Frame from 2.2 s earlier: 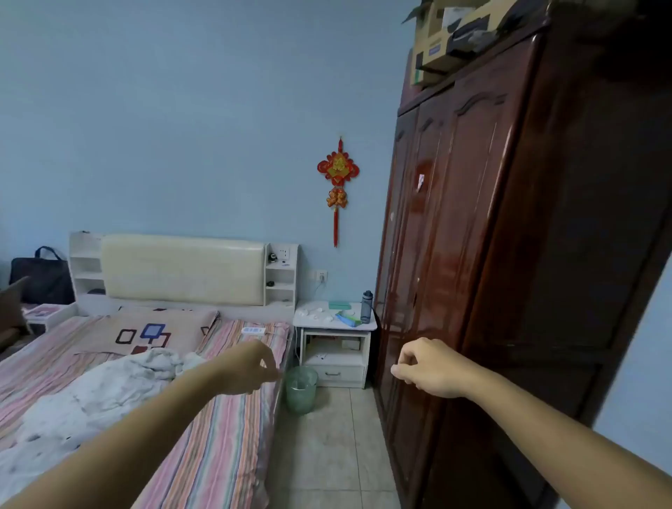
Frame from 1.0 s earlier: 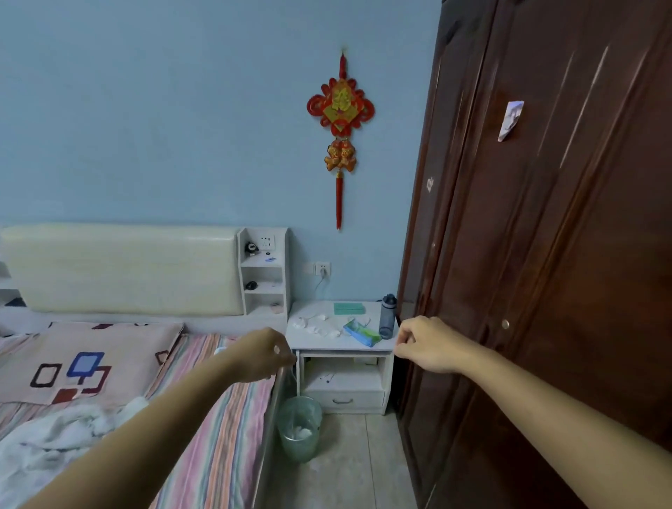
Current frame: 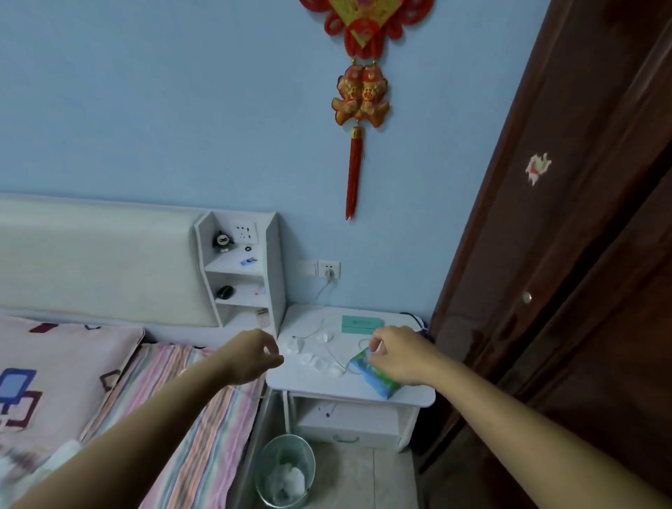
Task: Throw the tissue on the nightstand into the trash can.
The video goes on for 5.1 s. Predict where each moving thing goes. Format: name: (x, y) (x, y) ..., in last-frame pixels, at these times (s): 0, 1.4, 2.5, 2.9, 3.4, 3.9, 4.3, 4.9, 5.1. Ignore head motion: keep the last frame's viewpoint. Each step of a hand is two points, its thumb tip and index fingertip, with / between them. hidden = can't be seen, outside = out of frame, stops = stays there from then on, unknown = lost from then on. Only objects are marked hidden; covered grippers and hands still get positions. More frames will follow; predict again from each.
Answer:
small crumpled white tissue: (307, 359) (307, 359) (282, 422) (286, 453) hidden hidden hidden hidden hidden
small crumpled white tissue: (319, 364) (319, 364) (295, 391) (300, 432) (299, 451) hidden hidden hidden hidden
left hand: (282, 355)/(277, 358) (304, 356)/(304, 344) (283, 420)/(283, 419) (283, 452)/(285, 449) (274, 475)/(273, 469) (268, 461)/(265, 455) (303, 397)/(303, 390) (310, 382)/(314, 378) (298, 364)/(299, 361)
right hand: (368, 355)/(370, 354) (332, 365)/(327, 363) (296, 384)/(294, 385) (300, 428)/(298, 427) (302, 442)/(298, 443) (308, 438)/(303, 436) (315, 376)/(321, 380) (334, 371)/(329, 368) (327, 371)/(321, 365)

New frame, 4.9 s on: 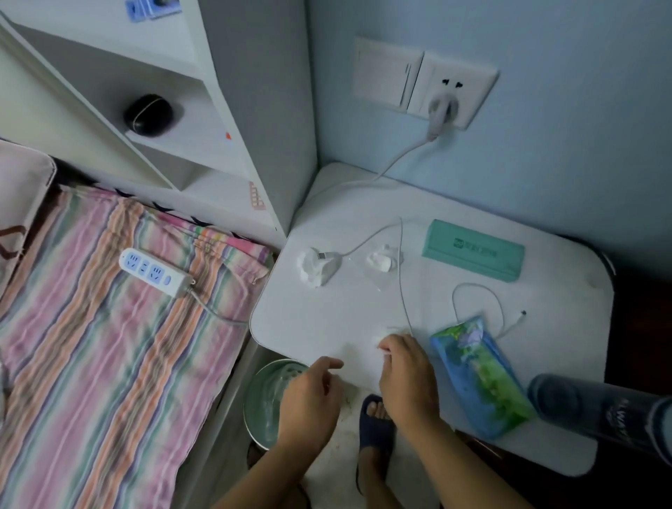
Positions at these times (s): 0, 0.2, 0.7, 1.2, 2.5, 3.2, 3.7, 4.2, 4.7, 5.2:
crumpled white tissue: (388, 337) (366, 347) (355, 342) (326, 372) hidden hidden hidden hidden hidden hidden
large crumpled white tissue: (317, 267) (317, 267) (309, 265) (251, 344) hidden hidden hidden hidden hidden hidden
small white tissue ball: (384, 259) (384, 259) (384, 259) (384, 259) (384, 259) (384, 259) (385, 268) (387, 266) (329, 327) (292, 407)
clear plastic wrapper: (370, 271) (370, 271) (370, 271) (370, 271) (370, 271) (370, 271) (370, 271) (376, 269) (306, 381) (252, 414)
left hand: (333, 375)/(344, 364) (313, 330)/(317, 317) (319, 273)/(311, 270) (260, 346)/(255, 338) (248, 431)/(245, 415) (276, 369)/(283, 350) (359, 308)/(360, 284) (373, 283)/(373, 276) (315, 397)/(313, 396) (254, 422)/(258, 421)
right hand: (389, 357)/(379, 347) (375, 359)/(363, 343) (356, 358)/(354, 359) (331, 378)/(322, 371) (305, 421)/(300, 416) (355, 306)/(370, 272) (394, 267)/(390, 264) (394, 265)/(390, 269) (330, 331)/(330, 334) (297, 405)/(294, 413)

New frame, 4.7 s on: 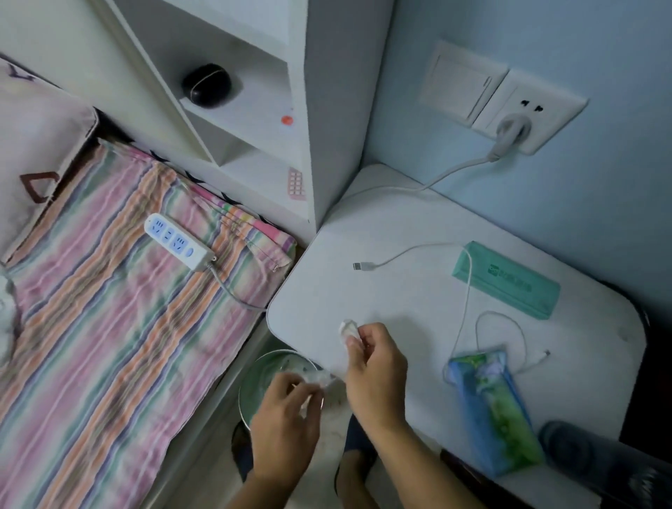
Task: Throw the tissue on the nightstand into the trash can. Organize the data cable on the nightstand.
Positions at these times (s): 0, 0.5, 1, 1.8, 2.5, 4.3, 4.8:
small white tissue ball: (350, 332) (291, 400) hidden hidden hidden hidden hidden
clear plastic wrapper: (318, 381) (244, 403) (269, 408) hidden hidden hidden hidden
white USB data cable: (460, 325) (460, 325) (460, 325) (460, 325) (460, 325) (448, 336) (462, 345)
left hand: (323, 399)/(322, 398) (252, 408)/(257, 408) (283, 407)/(284, 404) (271, 417)/(281, 398) (381, 383)/(376, 352) (458, 455)/outside unknown
right hand: (351, 336)/(351, 339) (297, 400)/(293, 408) (307, 413)/(304, 409) (303, 415)/(299, 408) (399, 424)/(389, 403) (464, 298)/(460, 290) unknown

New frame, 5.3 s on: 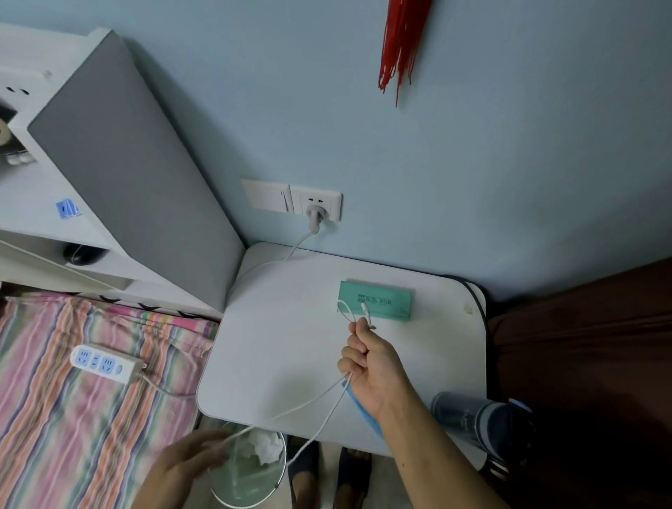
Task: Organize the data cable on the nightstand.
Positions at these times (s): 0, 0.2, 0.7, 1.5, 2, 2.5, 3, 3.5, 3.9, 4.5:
white USB data cable: (336, 375) (342, 376) (348, 360) (319, 344) (318, 348) (324, 334) (334, 325) (314, 328) (310, 355) (308, 350)

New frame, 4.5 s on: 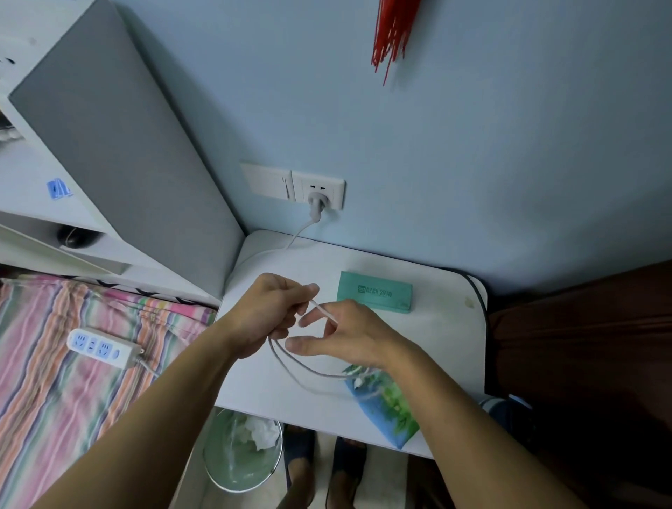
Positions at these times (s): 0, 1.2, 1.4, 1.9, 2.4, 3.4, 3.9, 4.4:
white USB data cable: (307, 341) (326, 327) (321, 330) (325, 314) (314, 346) (299, 290) (291, 260) (255, 259)
left hand: (318, 286)/(295, 312) (335, 292)/(357, 315) (342, 324)/(347, 339) (308, 306)/(311, 326) (307, 311)/(306, 313) (300, 296)/(280, 293) (265, 308)/(263, 298) (261, 316)/(266, 309)
right hand: (287, 342)/(299, 323) (312, 298)/(313, 310) (322, 288)/(314, 305) (337, 307)/(344, 308) (321, 331)/(324, 339) (301, 306)/(290, 310) (289, 269)/(297, 271) (251, 267)/(258, 279)

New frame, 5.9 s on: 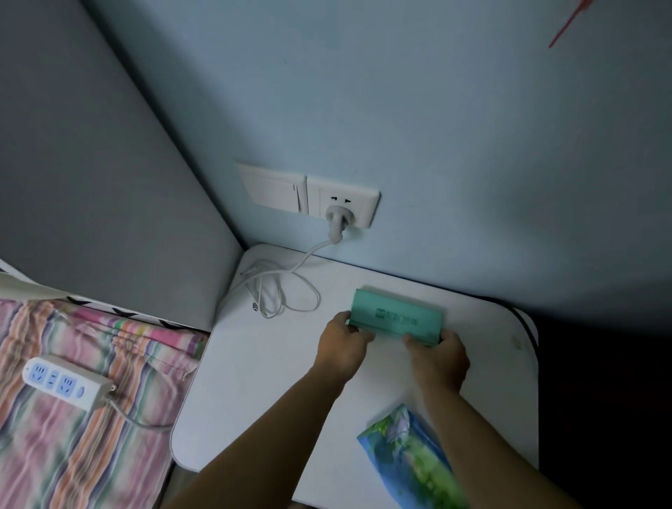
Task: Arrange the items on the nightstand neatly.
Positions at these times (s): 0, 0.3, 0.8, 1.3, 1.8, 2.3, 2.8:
teal rectangular case: (396, 316) (357, 283) (343, 275) stops
blue and green wipes pack: (412, 462) (412, 462) (412, 462) (413, 458) (407, 452) (434, 352) (429, 305)
left hand: (370, 334)/(364, 317) (330, 305)/(329, 290) (323, 296)/(308, 283) (393, 452)/(368, 418) (354, 427)/(363, 432) (397, 355)/(400, 343) (409, 314)/(404, 321)
right hand: (403, 336)/(425, 334) (369, 310)/(380, 298) (361, 310)/(394, 287) (399, 507)/(430, 480) (418, 492)/(427, 504) (442, 383)/(455, 389) (446, 331)/(455, 319)

